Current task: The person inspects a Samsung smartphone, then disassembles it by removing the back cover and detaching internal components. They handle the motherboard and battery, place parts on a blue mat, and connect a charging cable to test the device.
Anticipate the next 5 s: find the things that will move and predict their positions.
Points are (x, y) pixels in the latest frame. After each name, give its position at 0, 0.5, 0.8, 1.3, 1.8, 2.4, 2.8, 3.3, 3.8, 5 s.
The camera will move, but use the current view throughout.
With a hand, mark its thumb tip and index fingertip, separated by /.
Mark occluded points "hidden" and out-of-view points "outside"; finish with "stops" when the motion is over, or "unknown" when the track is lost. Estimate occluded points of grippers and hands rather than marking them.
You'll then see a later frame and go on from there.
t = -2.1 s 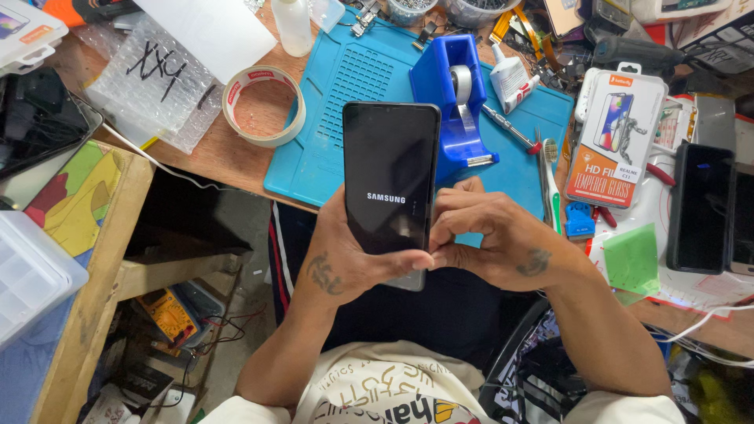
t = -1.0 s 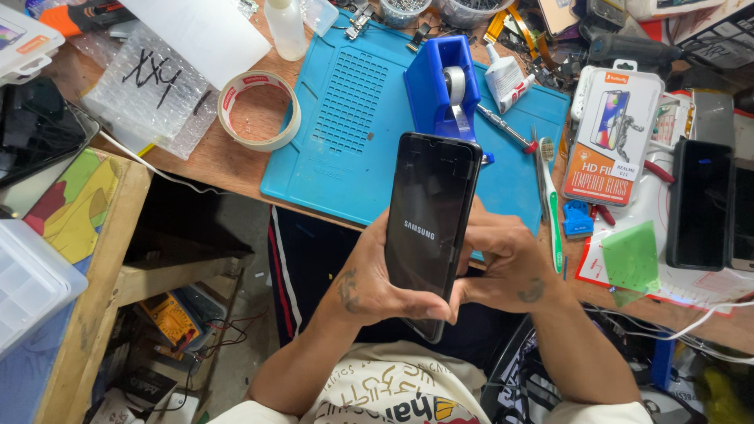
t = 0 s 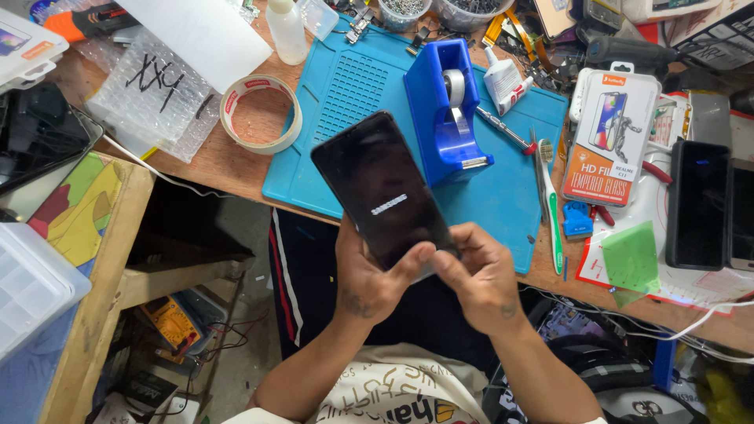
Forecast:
black Samsung smartphone: (383, 198) (462, 291) (425, 255) (408, 233) (414, 246) (420, 252) (420, 254) (410, 266) (412, 285) (388, 240)
left hand: (425, 250)/(393, 201) (449, 276)/(468, 272) (422, 230)/(439, 224) (399, 210)/(418, 209) (409, 213)/(420, 227) (436, 242)/(433, 230) (434, 257)/(432, 237) (442, 270)/(427, 257) (436, 302)/(425, 285) (387, 233)/(386, 196)
right hand: (437, 256)/(435, 241) (476, 236)/(470, 235) (510, 157)/(502, 146) (498, 170)/(495, 168) (502, 202)/(505, 200) (465, 235)/(486, 231) (462, 237)/(487, 227) (448, 276)/(450, 265) (444, 301)/(460, 281) (482, 154)/(482, 154)

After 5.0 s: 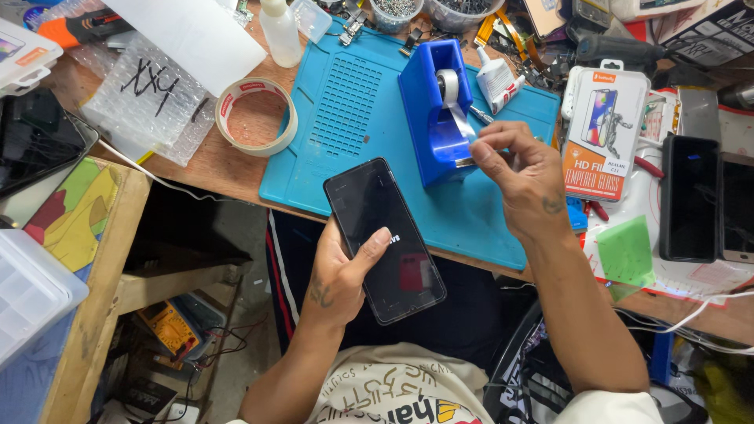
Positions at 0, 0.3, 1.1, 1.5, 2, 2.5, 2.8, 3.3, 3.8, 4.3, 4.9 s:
black Samsung smartphone: (385, 240) (380, 230) (405, 236) (403, 234) (401, 236) (407, 241) (426, 256) (400, 229) (444, 216) (411, 207) (353, 130)
left hand: (385, 233)/(382, 197) (396, 231)/(384, 191) (405, 223)/(404, 190) (399, 216)/(400, 184) (424, 238)/(411, 205) (445, 262)/(430, 230) (445, 283)/(453, 221) (397, 229)/(397, 190) (307, 245)/(377, 224) (346, 232)/(390, 211) (306, 166)/(341, 146)
right hand: (476, 153)/(476, 154) (476, 183)/(475, 183) (440, 253)/(457, 246) (430, 250)/(455, 240) (443, 249)/(449, 238) (440, 260)/(455, 249) (455, 278)/(452, 257) (477, 218)/(459, 222) (511, 204)/(519, 154) (482, 173)/(446, 126) (466, 223)/(475, 165)

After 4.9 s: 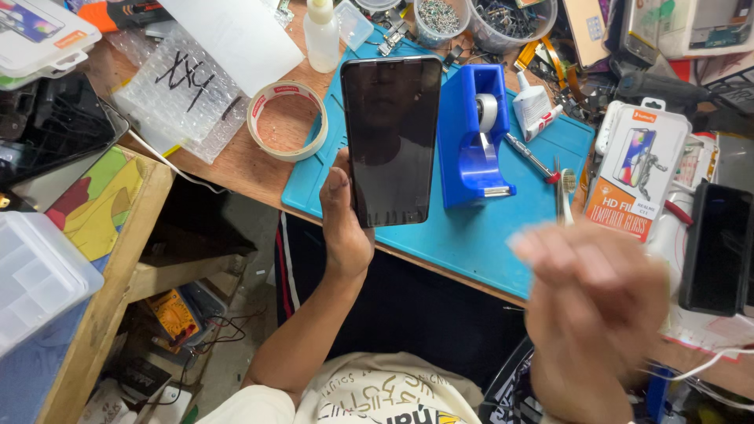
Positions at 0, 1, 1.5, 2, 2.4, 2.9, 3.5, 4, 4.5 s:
blue tape dispenser: (476, 134) (476, 134) (476, 134) (476, 134) (494, 131) stops
left hand: (338, 174)/(373, 155) (352, 166)/(378, 151) (344, 162)/(376, 154) (351, 165)/(390, 164) (345, 166)/(373, 165) (346, 169)/(369, 172) (344, 169)/(371, 175) (342, 164)/(377, 167) (349, 161)/(385, 164)
right hand: (511, 267)/(527, 205) (484, 342)/(498, 305) (399, 253)/(397, 205) (448, 197)/(522, 133) (485, 185)/(568, 128) (505, 297)/(497, 290) (570, 339)/(573, 336) (431, 196)/(442, 155) (430, 202)/(443, 152)

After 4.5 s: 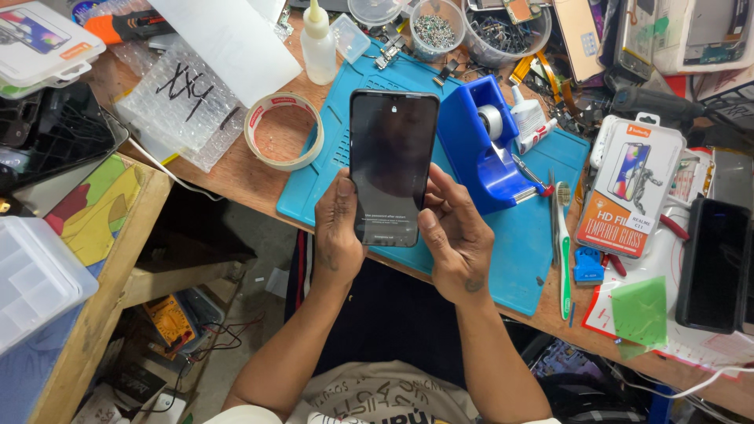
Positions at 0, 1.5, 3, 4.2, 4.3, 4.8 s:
left hand: (342, 178)/(378, 179) (363, 178)/(396, 181) (363, 170)/(390, 159) (352, 173)/(381, 166) (351, 173)/(379, 169) (357, 176)/(386, 177)
right hand: (421, 216)/(433, 169) (424, 213)/(445, 167) (409, 220)/(445, 157) (418, 223)/(443, 165) stops

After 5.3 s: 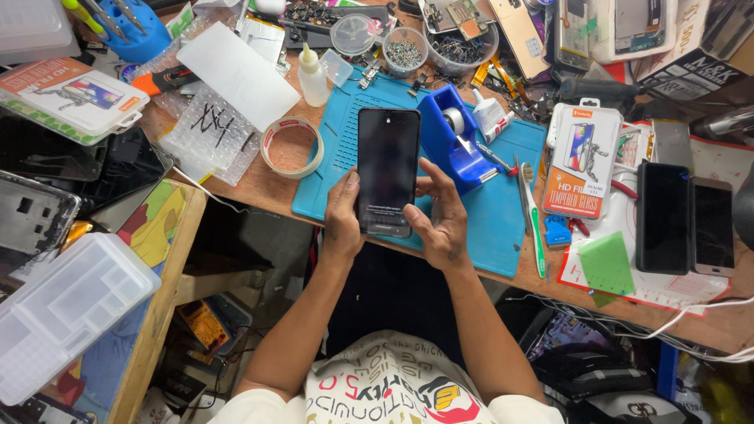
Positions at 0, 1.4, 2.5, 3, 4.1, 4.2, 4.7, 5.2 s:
black Samsung smartphone: (388, 172) (386, 169) (462, 189) (520, 234) (687, 215) (687, 212) (693, 205) (720, 216)
left hand: (353, 174)/(377, 167) (354, 178)/(374, 171) (426, 213)/(434, 214) (454, 222)/(448, 246) (422, 187)/(433, 192) stops
right hand: (405, 209)/(422, 161) (407, 207)/(421, 167) (420, 248)/(472, 177) (468, 279)/(533, 221) (642, 242)/(715, 229) (645, 239)/(715, 226) (653, 231)/(719, 219) (676, 236)/(728, 229)

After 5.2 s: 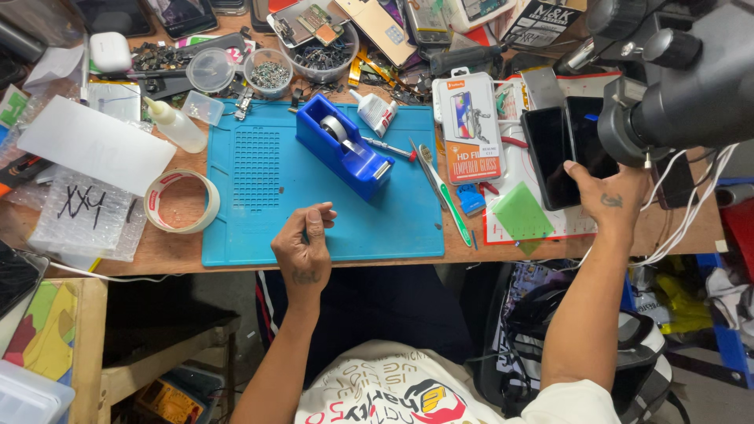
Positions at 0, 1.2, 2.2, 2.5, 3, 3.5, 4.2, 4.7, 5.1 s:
black Samsung smartphone: (591, 138) (534, 168) (534, 168) (534, 168) (534, 168) (534, 168) hidden hidden hidden
blue tape dispenser: (344, 146) (344, 146) (344, 146) (344, 146) (330, 146) (325, 134) (282, 188) stops
translucent plastic compartment box: (26, 397) (26, 397) (26, 397) (26, 397) (26, 397) (26, 397) (26, 397) outside outside
left hand: (316, 208)/(331, 207) (305, 221)/(304, 212) outside outside outside outside outside outside outside
right hand: (566, 166)/(605, 145) (439, 207)/(464, 182) outside outside (302, 180)/(307, 110) (328, 162)/(333, 100) (98, 423)/(5, 388) outside outside

